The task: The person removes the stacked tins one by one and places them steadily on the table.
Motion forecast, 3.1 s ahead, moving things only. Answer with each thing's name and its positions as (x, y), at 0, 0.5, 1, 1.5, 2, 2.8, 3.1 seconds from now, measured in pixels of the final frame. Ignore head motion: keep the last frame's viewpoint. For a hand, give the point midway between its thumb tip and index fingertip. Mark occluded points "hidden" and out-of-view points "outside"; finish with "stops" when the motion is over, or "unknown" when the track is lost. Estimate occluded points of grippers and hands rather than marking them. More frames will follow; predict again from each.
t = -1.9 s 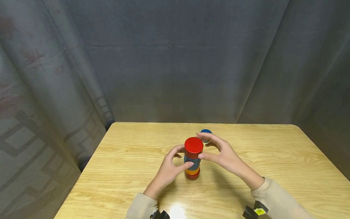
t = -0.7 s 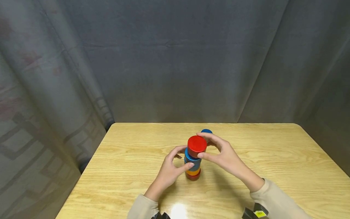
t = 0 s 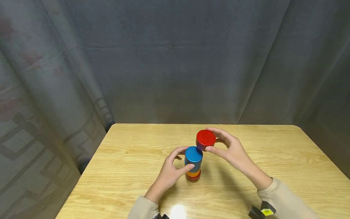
red round tin: (206, 140) (211, 136) (215, 134) (218, 135) (218, 136) (222, 135) (222, 134)
right hand: (209, 138) (215, 134) (218, 133) (221, 133) (221, 135) (226, 133) (226, 133)

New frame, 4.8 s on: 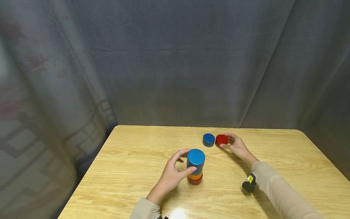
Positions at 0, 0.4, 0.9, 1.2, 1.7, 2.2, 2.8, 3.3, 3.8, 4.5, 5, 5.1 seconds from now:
right hand: (225, 140) (225, 140) (228, 139) (229, 139) (230, 137) (229, 139) (226, 141) (222, 145) (217, 149) (207, 157) (203, 157) (203, 157)

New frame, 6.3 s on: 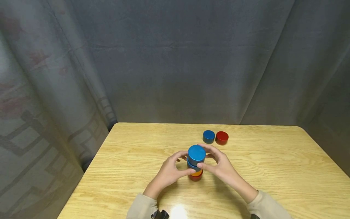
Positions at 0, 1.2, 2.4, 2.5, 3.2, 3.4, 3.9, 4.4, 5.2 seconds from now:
blue round tin: (196, 155) (212, 149) (227, 147) (228, 146) (236, 143) (237, 142) (238, 141) (240, 139) (240, 137)
right hand: (200, 155) (216, 150) (232, 148) (233, 147) (241, 144) (243, 143) (244, 141) (246, 139) (246, 137)

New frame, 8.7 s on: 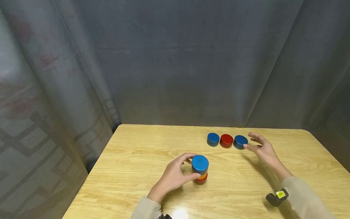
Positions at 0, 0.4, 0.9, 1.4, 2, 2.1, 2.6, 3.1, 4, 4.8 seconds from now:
blue round tin: (200, 164) (200, 164) (200, 164) (200, 164) (200, 164) (200, 164) (200, 164) (201, 164) (203, 163) (211, 159)
right hand: (251, 139) (248, 140) (242, 143) (233, 147) (221, 155) (219, 157) (209, 161) (204, 164) (205, 163) (215, 160)

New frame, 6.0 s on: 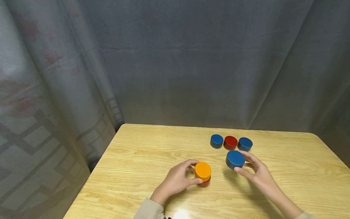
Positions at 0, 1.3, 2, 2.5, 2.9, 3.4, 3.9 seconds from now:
blue round tin: (235, 160) (257, 157) (264, 155) (264, 153) (265, 150) (263, 149) (261, 147)
right hand: (240, 160) (265, 159) (271, 156) (271, 153) (272, 150) (270, 149) (267, 148)

